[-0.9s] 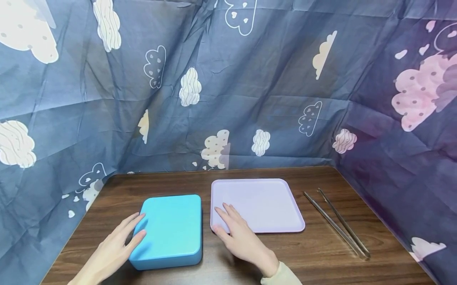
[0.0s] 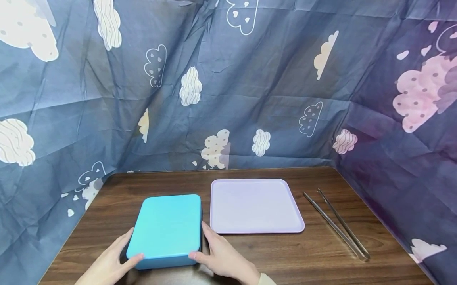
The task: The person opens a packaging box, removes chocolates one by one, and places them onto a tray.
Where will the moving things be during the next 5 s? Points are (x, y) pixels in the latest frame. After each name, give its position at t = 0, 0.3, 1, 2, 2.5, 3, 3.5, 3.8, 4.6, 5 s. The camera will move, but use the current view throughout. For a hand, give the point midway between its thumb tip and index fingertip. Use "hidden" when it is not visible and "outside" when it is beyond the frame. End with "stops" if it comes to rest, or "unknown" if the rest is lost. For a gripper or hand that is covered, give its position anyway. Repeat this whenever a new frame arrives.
blue tin lid: (166, 226) (166, 225) (166, 226) (167, 225) (171, 223) (172, 223) (170, 218) (170, 213) (174, 176) (174, 164)
left hand: (146, 240) (146, 242) (145, 244) (145, 242) (145, 242) (148, 244) (148, 237) (147, 231) (150, 187) (151, 170)
right hand: (204, 234) (202, 239) (201, 239) (202, 239) (198, 242) (206, 235) (205, 226) (204, 219) (207, 176) (211, 164)

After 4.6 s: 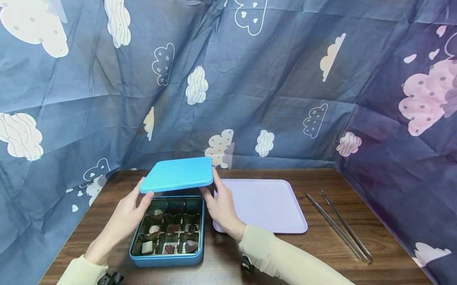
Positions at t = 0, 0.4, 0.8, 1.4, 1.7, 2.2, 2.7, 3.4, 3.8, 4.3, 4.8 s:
blue tin lid: (179, 174) (179, 162) (171, 151) (174, 148) (178, 154) (181, 167) (179, 177) (179, 184) stops
left hand: (156, 185) (157, 167) (149, 153) (151, 144) (157, 145) (163, 161) (163, 172) (163, 184) (165, 182) (161, 180) (155, 190)
right hand: (213, 175) (216, 163) (210, 156) (212, 151) (213, 150) (213, 157) (211, 170) (211, 179) (210, 178) (212, 171) (219, 172)

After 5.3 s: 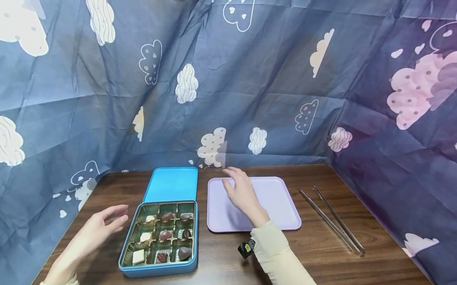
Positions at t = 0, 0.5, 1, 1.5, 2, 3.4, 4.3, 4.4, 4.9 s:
metal tongs: (335, 222) (335, 222) (335, 222) (335, 222) (328, 215) (327, 206) (301, 187) (294, 185) (262, 187)
left hand: (135, 210) (142, 222) stops
right hand: (231, 174) (256, 177) (290, 183) (324, 195) (339, 209) (342, 215) (318, 197) (312, 195) (283, 196)

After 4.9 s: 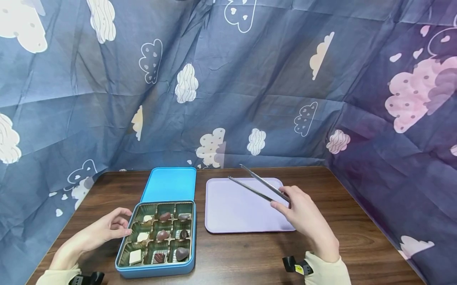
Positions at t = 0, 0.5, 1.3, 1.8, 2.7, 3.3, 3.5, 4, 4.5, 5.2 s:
metal tongs: (264, 188) (235, 201) (190, 235) (164, 246) (145, 248) (144, 248) (145, 244) (154, 222) (207, 199) (241, 207)
square white chocolate: (135, 256) (135, 256) (135, 256) (135, 256) (134, 256) (133, 254) (133, 251) (134, 229) (183, 203) (220, 207)
right hand: (282, 197) (254, 206) (215, 235) (196, 242) (171, 237) (168, 237) (171, 235) (189, 209) (234, 195) (269, 205)

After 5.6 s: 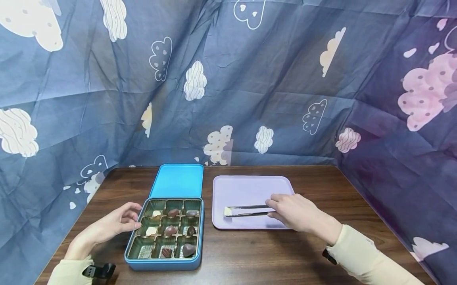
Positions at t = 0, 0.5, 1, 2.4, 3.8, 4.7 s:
metal tongs: (253, 211) (250, 214) (247, 216) (194, 228) (158, 225) (156, 223)
right hand: (277, 211) (273, 215) (269, 217) (223, 226) (177, 215) (177, 213)

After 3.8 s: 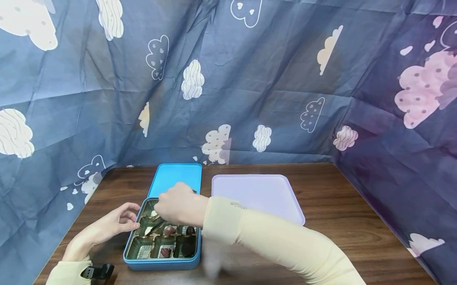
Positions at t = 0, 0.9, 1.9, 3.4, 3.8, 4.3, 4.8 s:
metal tongs: (156, 225) (154, 223) (181, 190) (237, 189) (236, 188) (233, 186) (210, 187)
rounded white chocolate: (149, 230) (148, 228) (170, 199) (223, 198) stops
right hand: (176, 214) (175, 212) (205, 185) (259, 188) (258, 189) (255, 187) (232, 188)

